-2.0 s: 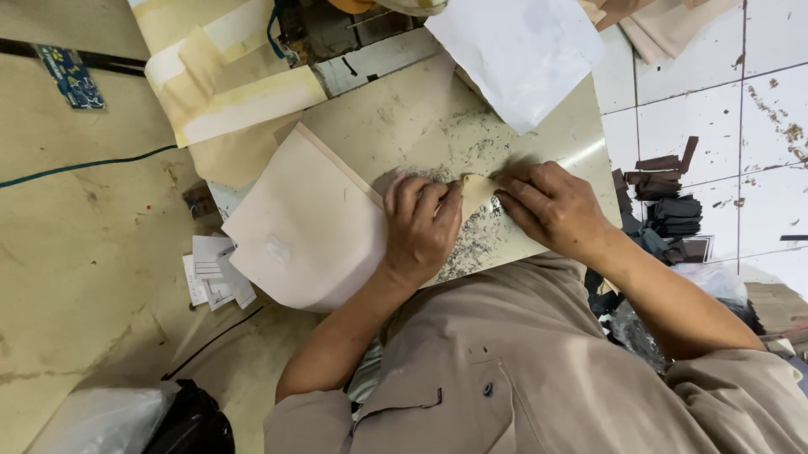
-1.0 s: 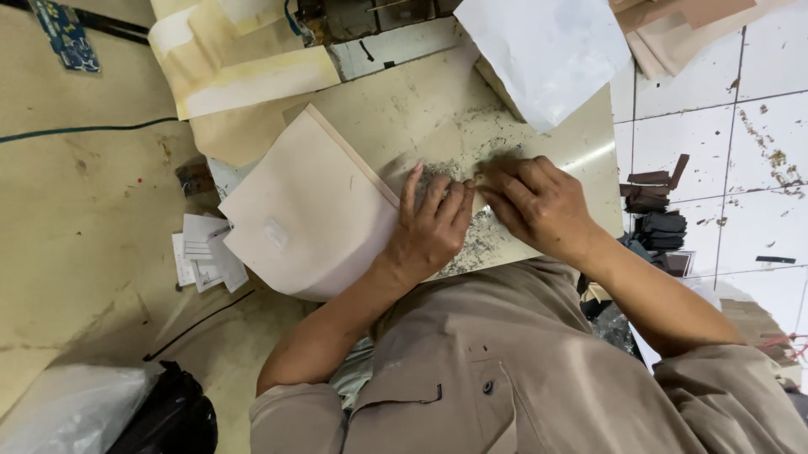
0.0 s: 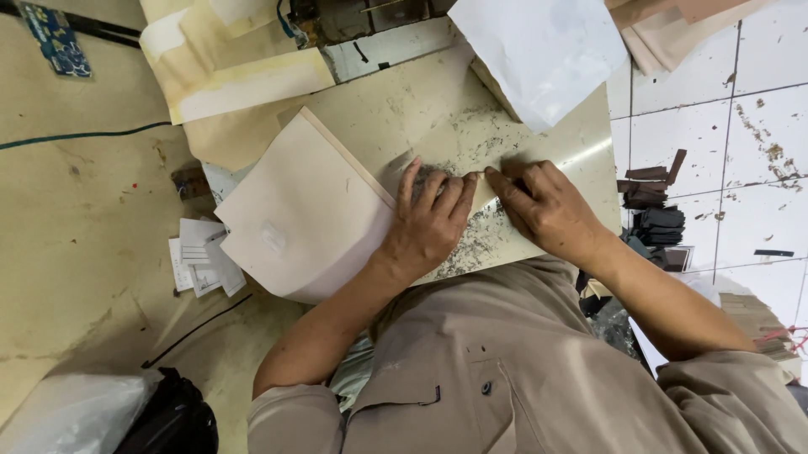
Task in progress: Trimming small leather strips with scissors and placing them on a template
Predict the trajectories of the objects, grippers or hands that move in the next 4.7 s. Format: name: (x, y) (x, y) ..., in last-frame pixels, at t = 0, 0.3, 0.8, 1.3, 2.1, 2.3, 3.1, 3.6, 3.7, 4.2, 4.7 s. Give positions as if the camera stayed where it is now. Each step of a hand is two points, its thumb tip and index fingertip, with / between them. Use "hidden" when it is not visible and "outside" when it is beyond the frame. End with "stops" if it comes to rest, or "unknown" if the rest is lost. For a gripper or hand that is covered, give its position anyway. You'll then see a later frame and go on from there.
beige leather strip: (481, 193) (483, 191) (484, 196) (475, 194) (482, 201) (482, 200) (494, 231) (499, 236) stops
left hand: (463, 198)/(472, 176) (463, 199)/(475, 175) (461, 201)/(476, 179) (462, 205)/(456, 180) (469, 192)/(460, 194) (469, 194)/(461, 197) (492, 222)/(487, 226) (489, 223)/(485, 231) (489, 222)/(486, 232) (499, 228)/(495, 237) (498, 229)/(495, 234)
right hand: (499, 192)/(490, 180) (501, 193)/(487, 179) (499, 195)/(485, 183) (496, 198)/(495, 183) (490, 186)/(494, 183) (499, 186)/(498, 182) (497, 225)/(492, 235) (510, 228)/(502, 238) (509, 229)/(500, 237) (512, 229)/(505, 239) (509, 236)/(506, 242)

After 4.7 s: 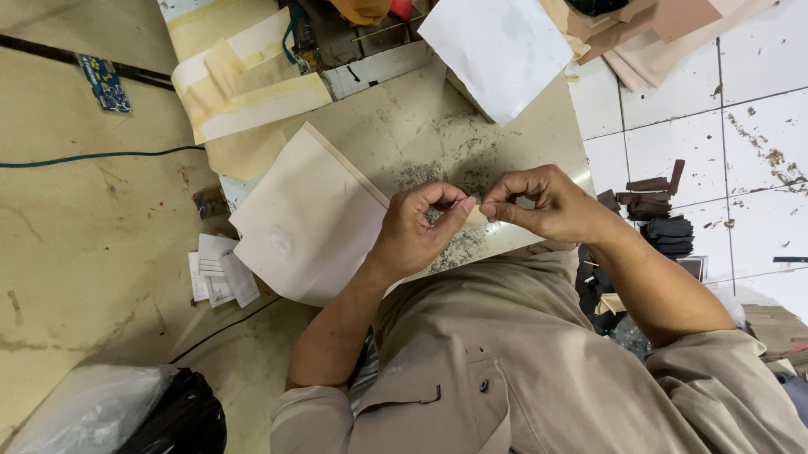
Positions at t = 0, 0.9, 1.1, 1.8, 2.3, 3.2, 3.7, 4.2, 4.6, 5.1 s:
beige leather strip: (475, 216) (467, 218) (471, 203) (427, 223) (429, 232) (418, 208) (442, 205) (431, 210) (438, 202) (446, 204)
left hand: (472, 202)/(471, 209) (464, 197)/(468, 199) (456, 195)/(461, 178) (406, 207)/(416, 212) (416, 207)/(418, 212) (385, 195)/(378, 181) (435, 195)/(432, 197) (421, 194)/(422, 201) (445, 188)/(444, 190) (444, 188)/(446, 187)
right hand: (485, 212)/(483, 218) (477, 207)/(476, 210) (485, 212)/(486, 211) (436, 219)/(435, 222) (428, 218)/(430, 229) (461, 201)/(460, 203) (473, 184)/(465, 183) (452, 196)/(448, 188) (450, 195)/(451, 201) (461, 191)/(455, 198)

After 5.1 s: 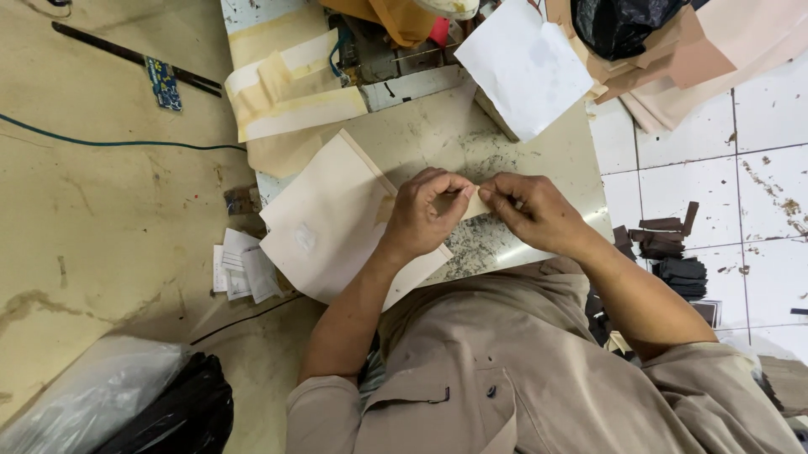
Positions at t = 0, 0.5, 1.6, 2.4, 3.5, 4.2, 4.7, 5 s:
beige leather strip: (470, 207) (471, 206) (466, 204) (464, 204) (483, 195) (470, 204) (452, 214) (443, 205)
left hand: (469, 192)/(470, 191) (469, 187)/(473, 192) (413, 213)/(412, 209) (436, 230)/(421, 203) (418, 235)/(411, 220) (428, 220)/(416, 212) (418, 213)/(414, 211) (396, 209)/(393, 210)
right hand: (484, 196)/(478, 203) (485, 191)/(480, 200) (529, 185)/(533, 186) (508, 205)/(509, 182) (426, 234)/(421, 210) (527, 192)/(524, 171) (471, 197)/(472, 196) (479, 196)/(481, 192)

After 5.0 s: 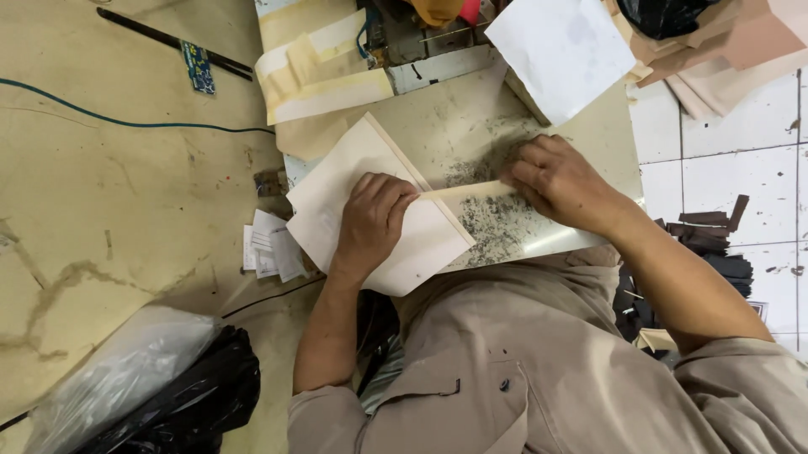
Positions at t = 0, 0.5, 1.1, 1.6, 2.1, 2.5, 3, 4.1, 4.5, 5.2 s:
beige leather strip: (465, 190) (463, 183) (460, 187) (444, 187) (434, 181) (458, 188) (422, 200) (403, 187) (401, 184) (424, 152)
white paper sheet: (559, 53) (559, 53) (559, 53) (559, 53) (559, 53) (559, 53) (559, 53) (559, 53) (543, 47) (535, 47)
left hand: (416, 194)/(414, 194) (414, 192)/(409, 195) (406, 193)/(402, 195) (385, 195)/(383, 198) (393, 191)/(390, 183) (466, 182)/(465, 177) (388, 201)/(389, 204) (456, 176)/(453, 159) (459, 167)/(453, 163) (457, 156)/(460, 158)
right hand: (503, 182)/(505, 178) (511, 168)/(520, 166) (507, 174)/(517, 172) (499, 172)/(513, 172) (490, 171)/(498, 168) (480, 174)/(489, 171) (467, 178)/(470, 171) (564, 98)/(576, 80) (556, 57)/(571, 37) outside

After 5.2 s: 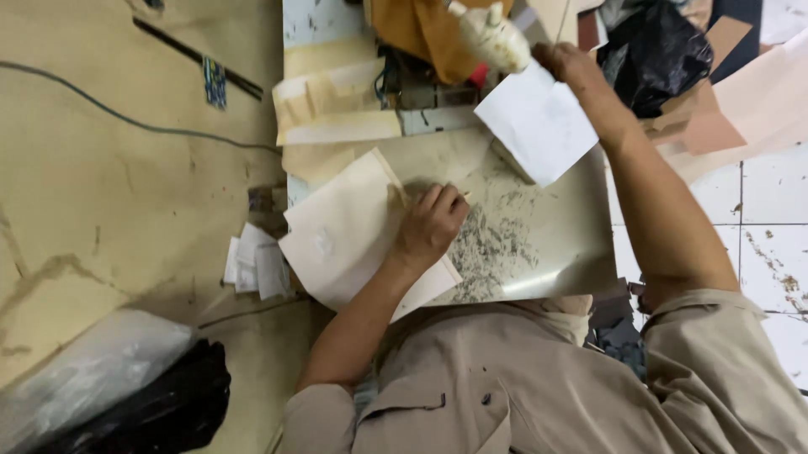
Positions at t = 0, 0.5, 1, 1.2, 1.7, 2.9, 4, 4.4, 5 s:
beige leather strip: (427, 195) (422, 199) (472, 227) (470, 232) (455, 238) (456, 236) (453, 240) stops
scissors with orange handles: (543, 55) (591, 95) (557, 209) (500, 207) (526, 232) (543, 249) stops
left hand: (456, 203)/(459, 205) (455, 207)/(459, 195) (474, 239)/(476, 240) (478, 252)/(476, 244) (462, 235)/(455, 249) (456, 235)/(465, 240) stops
right hand: (533, 74)/(527, 54) (602, 122)/(606, 87) (530, 246)/(548, 209) (486, 242)/(491, 201) (515, 245)/(523, 210) (540, 269)/(544, 233) (548, 266)/(553, 229) stops

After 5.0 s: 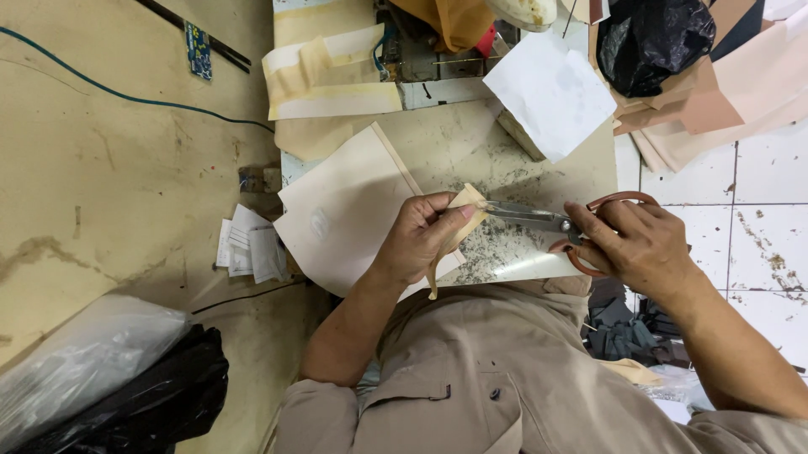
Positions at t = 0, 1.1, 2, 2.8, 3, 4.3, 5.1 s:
beige leather strip: (463, 219) (464, 214) (465, 214) (467, 214) (467, 213) (362, 200) (475, 200)
scissors with orange handles: (567, 226) (564, 229) (586, 221) (568, 231) (568, 231) (509, 230) (528, 234)
left hand: (470, 210)/(481, 217) (475, 210)/(439, 234) (474, 210)/(440, 233) (476, 210)/(465, 232) (476, 210)/(465, 233) (422, 204)/(415, 201) (472, 210)/(468, 186)
right hand: (569, 244)/(569, 205) (569, 244)/(568, 208) (574, 241)/(583, 206) (572, 249)/(571, 213) (564, 246)/(571, 213) (503, 252)/(507, 219) (520, 250)/(530, 221)

